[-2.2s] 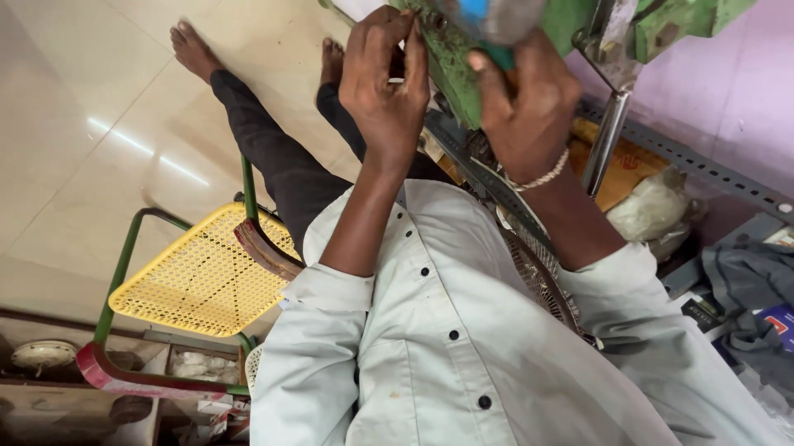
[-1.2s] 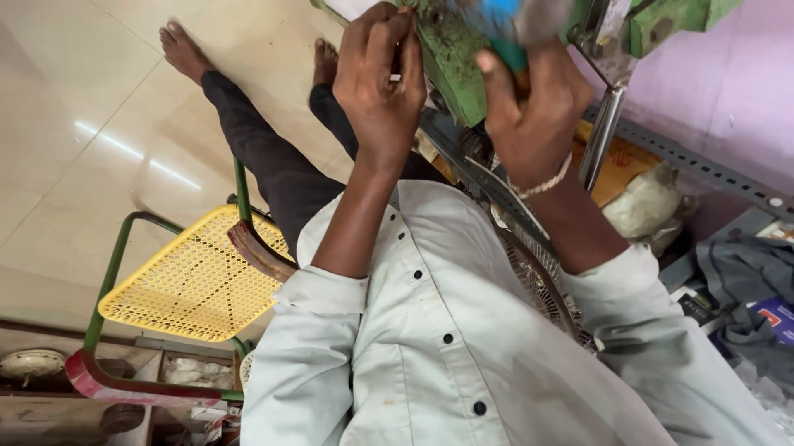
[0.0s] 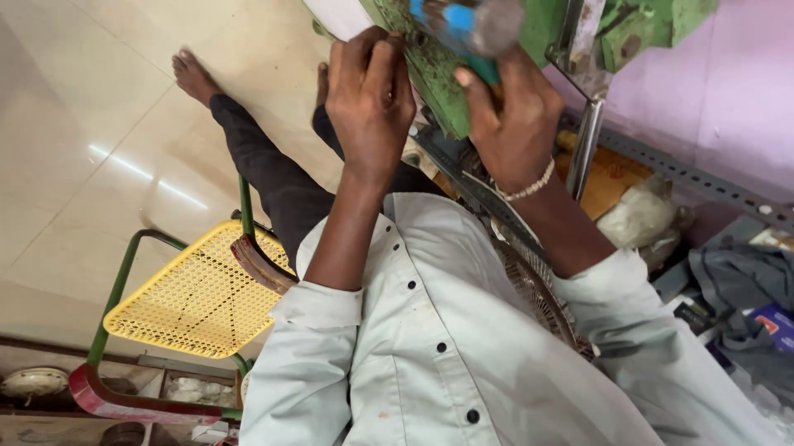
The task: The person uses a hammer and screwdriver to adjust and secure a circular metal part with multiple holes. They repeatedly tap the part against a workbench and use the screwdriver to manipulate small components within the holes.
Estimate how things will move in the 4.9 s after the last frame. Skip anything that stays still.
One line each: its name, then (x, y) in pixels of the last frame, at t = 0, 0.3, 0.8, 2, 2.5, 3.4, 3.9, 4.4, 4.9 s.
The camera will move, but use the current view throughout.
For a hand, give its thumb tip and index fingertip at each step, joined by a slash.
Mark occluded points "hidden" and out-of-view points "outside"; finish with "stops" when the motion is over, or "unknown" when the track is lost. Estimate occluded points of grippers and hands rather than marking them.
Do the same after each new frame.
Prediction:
blue-headed hammer with wooden handle: (483, 66) (482, 61) (490, 71) (488, 75) (472, 69) (474, 66) (468, 72) (501, 47) (504, 80)
small metal pin: hidden hidden hidden hidden hidden hidden hidden (325, 67) (331, 98)
left hand: (397, 45)/(397, 40) (397, 43)/(400, 34) (390, 28)/(390, 30) (391, 36)/(391, 32) (389, 32)/(391, 30) (390, 35)/(390, 33) (389, 32)/(389, 31) (317, 77)/(331, 59) (319, 109)/(336, 97)
right hand: (464, 70)/(488, 45) (464, 68)/(491, 51) (471, 74)/(500, 48) (456, 68)/(481, 51) (456, 70)/(484, 51) (456, 65)/(484, 46) (453, 69)/(481, 46) (494, 36)/(493, 42) (503, 67)/(500, 45)

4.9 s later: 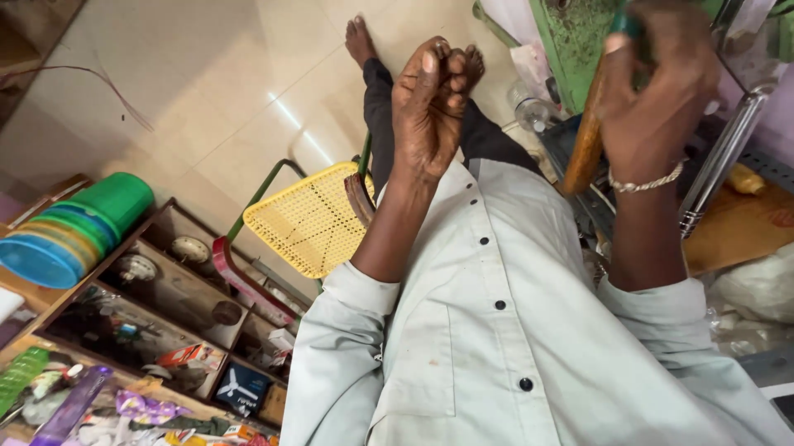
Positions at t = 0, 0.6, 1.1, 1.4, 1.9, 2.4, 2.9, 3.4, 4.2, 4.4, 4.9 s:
blue-headed hammer with wooden handle: (618, 43) outside stops
small metal pin: (440, 50) (488, 83) (519, 82) (516, 81) (525, 101) (533, 60) (544, 6) outside hidden hidden hidden
left hand: (426, 57)/(446, 51) (463, 74)/(493, 85) (407, 66)/(461, 88) (473, 85)/(488, 87) outside outside outside outside outside outside outside
right hand: (627, 41)/(630, 16) (505, 72)/(498, 71) (540, 81)/(511, 50) (544, 76)/(511, 30) (540, 102)/(524, 91) (586, 92)/(570, 84) (611, 69)/(607, 55) outside outside outside outside

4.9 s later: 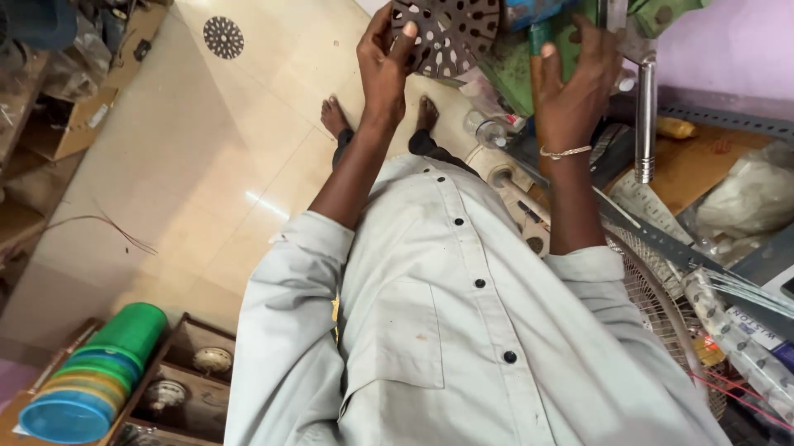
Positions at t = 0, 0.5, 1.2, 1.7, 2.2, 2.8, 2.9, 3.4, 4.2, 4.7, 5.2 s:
blue-headed hammer with wooden handle: (541, 42) (541, 61) (502, 37) (451, 29) (438, 30) (424, 38) (432, 32) (439, 36) (445, 34) (522, 79) (544, 84)
round slotted metal disc: (447, 25) (440, 11) (439, 32) (457, 23) (457, 26) (450, 28) (449, 32) (454, 30) (453, 32) (401, 31) (386, 80)
left hand: (411, 26)/outside (404, 13)/outside (420, 20)/(405, 18) (419, 17)/(413, 20) (418, 18)/(413, 23) (421, 19)/(415, 23) (420, 21)/(414, 26) (418, 28)/(417, 38) (417, 32)/(414, 37) (385, 74)/(375, 60) (384, 117)/(379, 122)
right hand: (546, 40)/(573, 20) (524, 72)/(579, 12) (524, 38)/(539, 3) (482, 13)/outside (469, 12)/outside (464, 25)/outside (467, 24)/outside (455, 26)/outside (457, 24)/outside (543, 71)/(534, 67) (566, 69)/(548, 90)

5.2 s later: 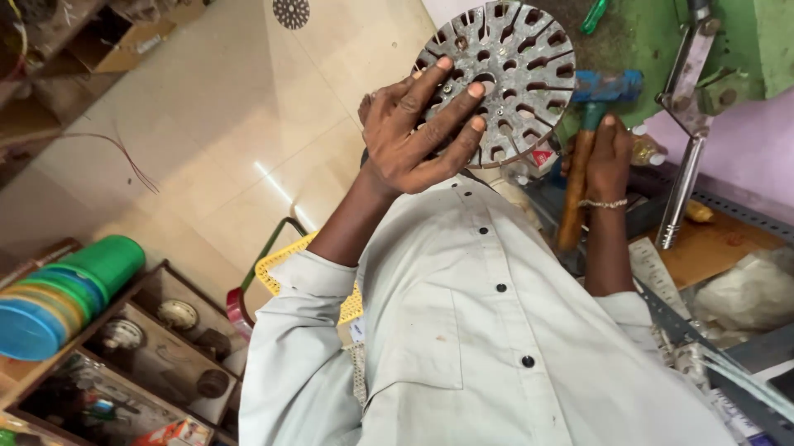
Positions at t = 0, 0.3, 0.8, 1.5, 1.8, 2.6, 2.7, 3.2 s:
blue-headed hammer with wooden handle: (589, 124) (587, 114) (599, 115) (631, 128) (631, 128) (604, 140) (607, 145) (592, 146)
round slotted metal disc: (494, 84) (505, 63) (447, 40) (521, 77) (527, 60) (499, 48) (501, 48) (507, 42)
left hand: (478, 116)/(478, 119) (464, 98)/(460, 86) (413, 53)/(403, 36) (462, 84)/(453, 59) (477, 78)/(466, 37) (478, 17)/outside (478, 19)/outside (499, 42)/outside
right hand: (608, 116)/(586, 131) (601, 105)/(598, 116) (620, 110)/(621, 111) (581, 78)/(564, 85) (571, 84)/(543, 60) (597, 150)/(615, 145) (598, 150)/(618, 144) (577, 158)/(601, 120)

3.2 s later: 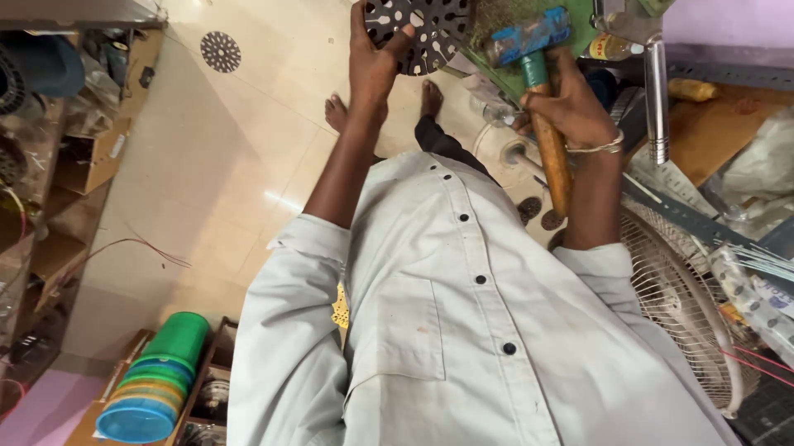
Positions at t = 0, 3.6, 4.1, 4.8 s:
round slotted metal disc: (417, 22) hidden hidden (391, 43)

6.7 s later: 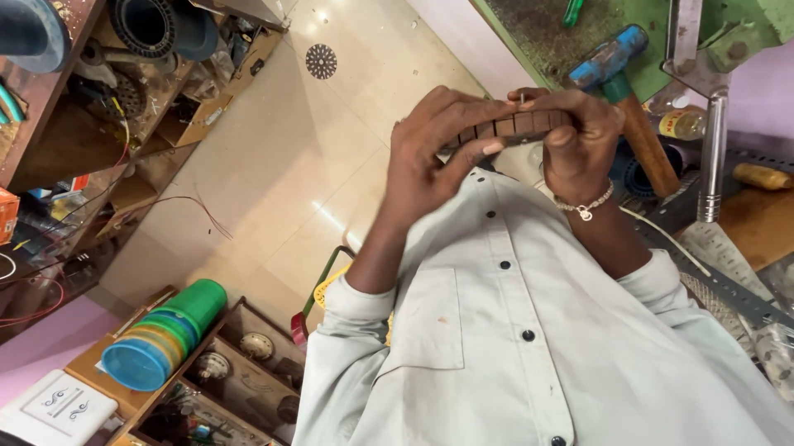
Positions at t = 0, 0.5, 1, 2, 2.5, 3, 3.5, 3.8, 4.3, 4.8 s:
round slotted metal disc: (509, 126) (478, 97) (484, 145) (500, 115) (492, 107) (496, 141) (489, 113) (479, 143) (481, 135) (475, 89)
left hand: (501, 147)/(498, 109) (404, 100)/(415, 77) (465, 140)/(477, 86) (487, 123)/(488, 88) (476, 117)/(476, 80) (483, 160)/(477, 124) (471, 156)/(430, 51) (472, 161)/(460, 123) (456, 154)/(450, 116) (431, 143)/(419, 94)
right hand: (558, 138)/(531, 102) (541, 115)/(519, 84) (513, 124)/(482, 112) (524, 125)/(518, 89) (546, 110)/(518, 84) (520, 169)/(509, 120) (557, 101)/(535, 71) (519, 162)/(506, 121) (528, 154)/(506, 118) (551, 76)/(501, 50)

